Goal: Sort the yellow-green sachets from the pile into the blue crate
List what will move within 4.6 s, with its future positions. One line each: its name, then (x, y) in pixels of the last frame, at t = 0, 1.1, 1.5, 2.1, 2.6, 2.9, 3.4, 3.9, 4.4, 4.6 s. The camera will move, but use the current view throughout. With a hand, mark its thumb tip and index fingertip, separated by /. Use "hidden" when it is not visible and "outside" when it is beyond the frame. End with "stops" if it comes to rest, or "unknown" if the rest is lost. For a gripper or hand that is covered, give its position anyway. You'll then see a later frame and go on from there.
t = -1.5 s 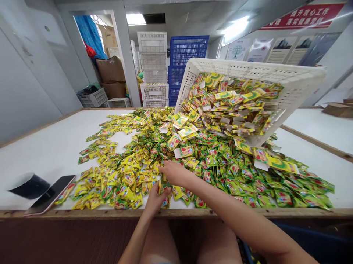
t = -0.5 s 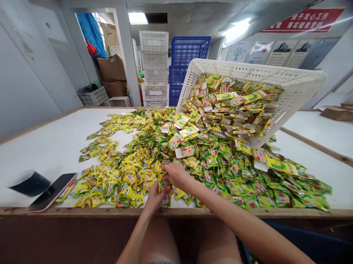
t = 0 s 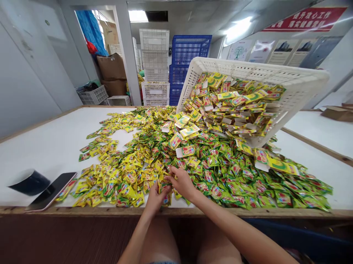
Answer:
small yellow-green carton: (165, 192) (168, 190) (169, 192) (170, 194) (199, 201) hidden hidden hidden hidden hidden
small yellow-green carton: (186, 151) (186, 151) (186, 151) (186, 151) (186, 151) (186, 151) (182, 150) (153, 189) stops
bunch of yellow-green sachets: hidden hidden hidden hidden hidden hidden (180, 189) (179, 189) (176, 177) (173, 180)
left hand: (170, 187)/(168, 181) (167, 185)/(161, 179) (168, 186)/(167, 180) (169, 184)/(169, 182) (164, 187)/(164, 179) (169, 187)/(169, 184) (161, 186)/(159, 179) (158, 183)/(155, 174) (162, 185)/(161, 178) (162, 185)/(161, 178)
right hand: (166, 177)/(168, 177) (174, 185)/(173, 180) (174, 183)/(171, 179) (172, 182)/(172, 184) (205, 191)/(200, 191) (245, 199)/(243, 198) (186, 154)/(183, 145) (175, 186)/(179, 181) (177, 180)/(179, 175) (175, 180)/(178, 169)

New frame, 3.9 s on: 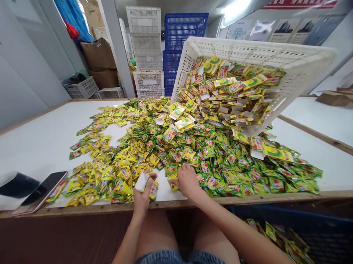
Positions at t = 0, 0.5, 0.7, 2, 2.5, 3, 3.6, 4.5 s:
small yellow-green carton: (147, 186) (148, 184) (149, 185) (161, 186) (162, 187) stops
bunch of yellow-green sachets: (174, 183) (171, 171) (169, 174) (163, 169) (160, 174) hidden hidden hidden
left hand: (151, 179)/(149, 170) (156, 180)/(155, 173) (156, 180)/(155, 173) (170, 182)/(170, 182) (170, 180)/(172, 180) (171, 183)/(171, 179) (164, 183)/(162, 179) (163, 176)/(164, 177)
right hand: (170, 180)/(175, 174) (173, 174)/(174, 168) (171, 174)/(173, 162) (165, 168)/(163, 166) (166, 175)/(160, 169) (163, 179)/(163, 182) (169, 181)/(167, 180) (166, 177)/(166, 179)

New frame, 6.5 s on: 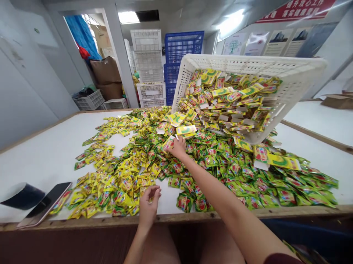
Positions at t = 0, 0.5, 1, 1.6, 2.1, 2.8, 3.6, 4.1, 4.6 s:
small yellow-green carton: (170, 144) (150, 189) (130, 198) (132, 196) (161, 190) (167, 199) (165, 198) stops
bunch of green sachets: hidden hidden (172, 184) (154, 189) (170, 173) (169, 185) (166, 182) (162, 185) hidden
left hand: (159, 191)/(159, 188) (158, 191)/(157, 186) (135, 193)/(132, 189) (137, 193)/(132, 189) (167, 191)/(167, 187) (174, 197)/(173, 188) (170, 194)/(169, 186) (167, 193)/(166, 185) (165, 192)/(166, 186)
right hand: (167, 147)/(173, 140) (175, 186)/(176, 180) (171, 185)/(172, 181) (154, 193)/(152, 184) (171, 174)/(168, 172) (175, 183)/(171, 182) (169, 184)/(164, 179) (162, 188)/(165, 187) (160, 191)/(164, 193)

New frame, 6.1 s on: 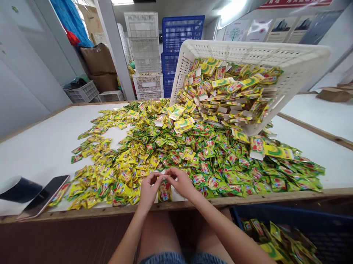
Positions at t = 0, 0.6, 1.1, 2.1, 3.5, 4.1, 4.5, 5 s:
small yellow-green carton: (164, 189) (237, 208) hidden hidden hidden hidden hidden hidden
small yellow-green carton: (184, 122) (184, 122) (182, 124) (161, 186) (150, 183) (153, 183) (157, 189) (157, 190)
bunch of green sachets: hidden hidden hidden hidden (165, 167) (173, 159) (155, 172) (154, 175)
left hand: (163, 178)/(164, 177) (157, 180)/(158, 178) (154, 180)/(154, 178) (167, 188)/(166, 183) (154, 182)/(154, 178) (157, 182)/(157, 177) (160, 185)/(161, 181) (160, 184)/(160, 179)
right hand: (166, 177)/(165, 178) (223, 192)/(221, 197) (187, 127)/(187, 120) (174, 163)/(173, 157) (160, 166)/(159, 161) (168, 159)/(168, 154) (156, 172)/(153, 170) (154, 175)/(155, 172)

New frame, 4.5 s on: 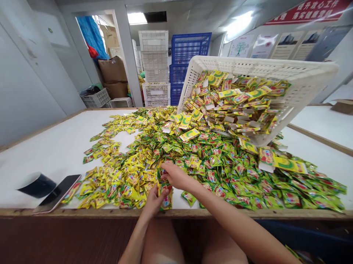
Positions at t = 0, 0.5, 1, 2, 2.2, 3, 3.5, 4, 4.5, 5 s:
small yellow-green carton: (189, 135) (189, 135) (189, 135) (189, 135) (189, 135) (189, 135) (189, 135) (189, 135) (184, 132) (158, 189)
left hand: (168, 189)/(168, 186) (168, 189)/(167, 184) (169, 189)/(170, 183) (167, 188)/(163, 179) (166, 188)/(160, 181) (164, 187)/(165, 185) (164, 192)/(165, 189) (165, 190)/(165, 185) (160, 189)/(158, 180) (161, 191)/(158, 182)
right hand: (164, 176)/(161, 175) (162, 179)/(163, 176) (167, 180)/(166, 178) (169, 185)/(168, 182) (171, 187)/(171, 184) (167, 186)/(166, 187) (167, 190)/(165, 190) (224, 173)/(221, 170) (187, 146)/(184, 141) (171, 175)/(170, 165)

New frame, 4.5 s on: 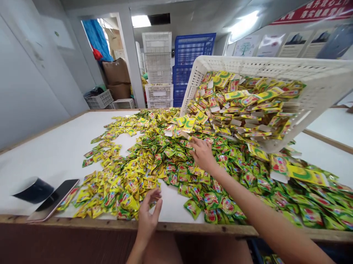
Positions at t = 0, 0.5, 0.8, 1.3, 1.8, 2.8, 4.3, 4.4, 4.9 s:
small yellow-green carton: (188, 136) (158, 200) (157, 199) (158, 202) (160, 202) (162, 206) (164, 210) stops
bunch of green sachets: hidden (171, 179) (168, 183) (198, 162) (194, 173) (162, 189) (167, 192) stops
left hand: (161, 200)/(159, 189) (162, 201)/(159, 191) (161, 202)/(157, 191) (163, 203)/(160, 193) (164, 200)/(161, 189) (165, 201)/(165, 191) (168, 203)/(168, 192) (168, 204)/(168, 194) (168, 201)/(167, 190)
right hand: (191, 152)/(188, 146) (173, 182)/(172, 171) (173, 187)/(173, 185) (197, 169)/(196, 163) (191, 171)/(194, 169) (159, 187)/(162, 183) (170, 197)/(171, 186) (170, 197)/(171, 186) (166, 195)/(170, 188)

